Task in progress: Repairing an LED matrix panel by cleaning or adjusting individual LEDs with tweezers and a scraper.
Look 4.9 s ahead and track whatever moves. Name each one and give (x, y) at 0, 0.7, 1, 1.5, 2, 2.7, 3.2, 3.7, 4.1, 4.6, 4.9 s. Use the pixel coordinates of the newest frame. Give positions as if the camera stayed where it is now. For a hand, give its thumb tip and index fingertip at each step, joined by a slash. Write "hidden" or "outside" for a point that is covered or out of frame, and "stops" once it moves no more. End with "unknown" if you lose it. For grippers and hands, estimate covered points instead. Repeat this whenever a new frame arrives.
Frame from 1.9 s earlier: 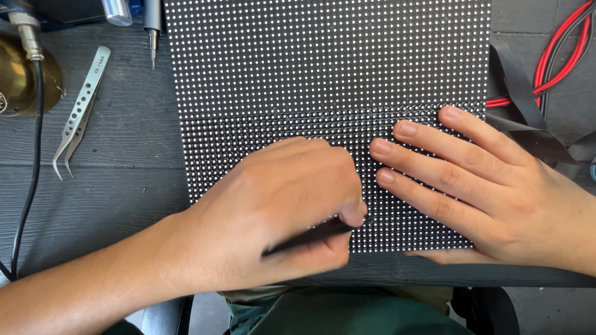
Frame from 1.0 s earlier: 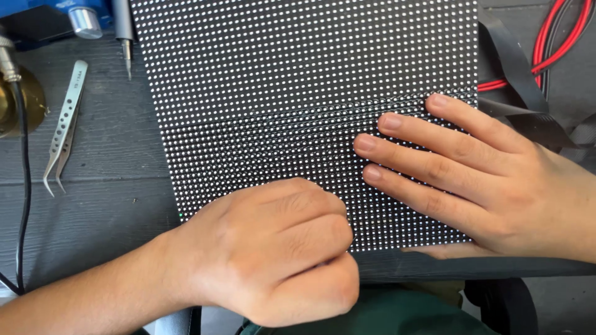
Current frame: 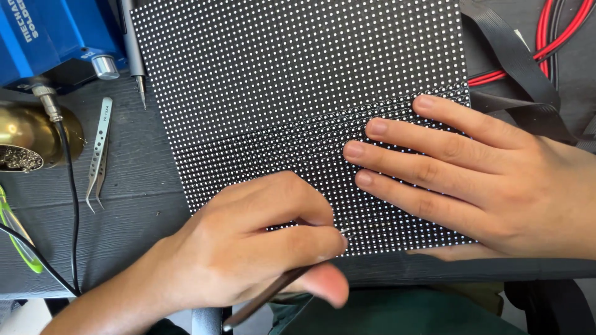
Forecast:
black curved tweezers: (284, 281) (295, 273) (297, 281) (299, 289) (304, 293) (306, 296) (307, 298) (307, 303) (308, 300) (304, 287) (305, 287)
left hand: (341, 297)/(339, 246) (353, 247)/(328, 240) (359, 255)/(320, 250) (354, 253)/(319, 257) (355, 250)/(319, 254) (360, 255)/(326, 252) (360, 255)/(325, 254) (360, 255)/(326, 253) (361, 255)/(325, 255) (356, 248)/(328, 256) (358, 255)/(330, 250)
right hand: (414, 259)/(358, 173) (418, 259)/(359, 172) (416, 261)/(359, 174) (418, 266)/(357, 175) (417, 267)/(357, 176) (417, 272)/(357, 176) (418, 266)/(359, 177) (417, 259)/(359, 176) (418, 266)/(359, 177) (417, 270)/(359, 177) (418, 271)/(359, 177)

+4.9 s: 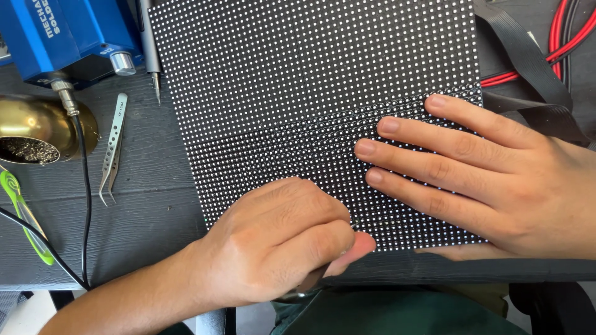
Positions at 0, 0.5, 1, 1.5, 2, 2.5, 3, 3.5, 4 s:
black curved tweezers: (315, 276) (319, 282) (289, 208) (277, 235) (279, 243) (275, 240) (273, 237) stops
left hand: (367, 246)/(340, 241) (369, 244)/(338, 246) (337, 215)/(329, 210) (304, 223)/(297, 228) (299, 221)/(296, 228) (295, 220)/(286, 228) (290, 223)/(285, 230) (288, 226)/(287, 235) (290, 227)/(289, 236)
right hand: (426, 264)/(369, 171) (430, 261)/(370, 171) (411, 255)/(368, 170) (394, 260)/(354, 169) stops

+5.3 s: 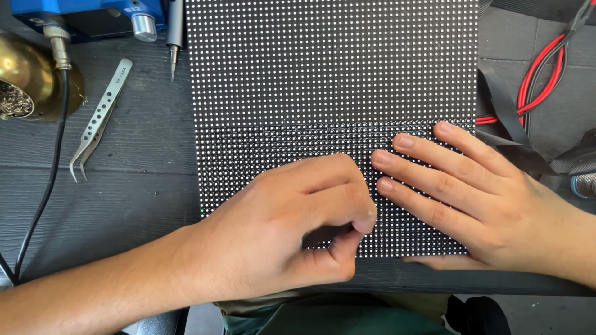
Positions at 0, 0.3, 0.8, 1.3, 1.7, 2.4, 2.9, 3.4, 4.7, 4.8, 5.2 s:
black curved tweezers: (331, 233) (328, 283) (326, 302) (326, 299) (331, 290) (332, 288) (331, 287) (333, 279) (335, 267) (336, 267) (335, 262)
left hand: (349, 229)/(360, 233) (369, 243)/(357, 246) (376, 244)/(368, 243) (374, 247)/(372, 240) (374, 240)/(376, 236) (377, 242)/(374, 237) (376, 242)/(372, 238) (369, 239)/(372, 245) (376, 234)/(374, 241) (376, 235)/(374, 243) (372, 232)/(372, 239)
right hand: (406, 263)/(385, 183) (413, 268)/(384, 182) (427, 267)/(390, 183) (418, 259)/(392, 181) stops

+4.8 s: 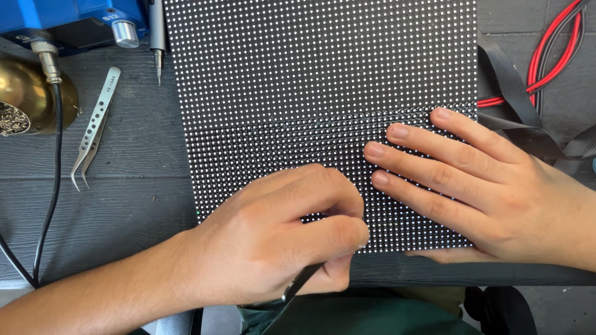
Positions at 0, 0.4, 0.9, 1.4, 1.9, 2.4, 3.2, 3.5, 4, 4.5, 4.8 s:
black curved tweezers: (310, 271) (310, 265) (310, 265) (315, 263) (315, 268) (312, 265) (304, 200) (317, 221) stops
left hand: (353, 236)/(348, 245) (349, 233)/(346, 240) (347, 235)/(346, 243) (349, 230)/(343, 244) (348, 232)/(343, 242) (349, 234)/(344, 245) (353, 208)/(363, 204) (364, 222)/(380, 212) (364, 219)/(377, 208) (362, 216)/(376, 206) (375, 222)/(375, 209)
right hand: (410, 256)/(379, 176) (409, 257)/(379, 176) (410, 260)/(378, 175) (407, 261)/(377, 175) (405, 260)/(375, 174) (408, 259)/(379, 176) (410, 255)/(384, 178) (422, 260)/(391, 178) (425, 256)/(393, 176) (440, 259)/(393, 175) (431, 284)/(396, 177)

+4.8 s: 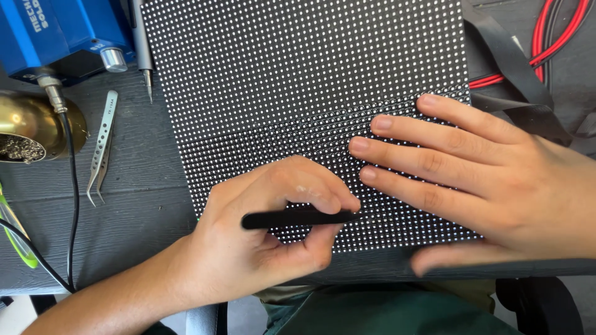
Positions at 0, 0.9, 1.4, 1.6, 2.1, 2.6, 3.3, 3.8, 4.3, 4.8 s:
black curved tweezers: (302, 218) (299, 231) (275, 136) (311, 90) (300, 103) stops
silver perforated tweezers: (102, 147) (102, 147) (102, 147) (102, 147) (84, 159) (73, 167) (295, 222) (290, 228) (291, 208) (291, 210)
left hand: (342, 222)/(331, 210) (332, 225)/(336, 214) (282, 171)/(288, 117) (268, 151)/(280, 97) (45, 147)/(36, 117) (78, 228)/(82, 172) (344, 221)/(352, 225) (328, 211)/(347, 215) (322, 208)/(331, 199) (321, 206)/(329, 206)
right hand: (414, 282)/(367, 173) outside/(452, 291) (420, 289)/(411, 206) (398, 323)/(377, 226) (408, 334)/(382, 280) outside/(404, 267) (413, 277)/(400, 209) (418, 255)/(376, 190) (402, 247)/(367, 187) (394, 248)/(362, 188)

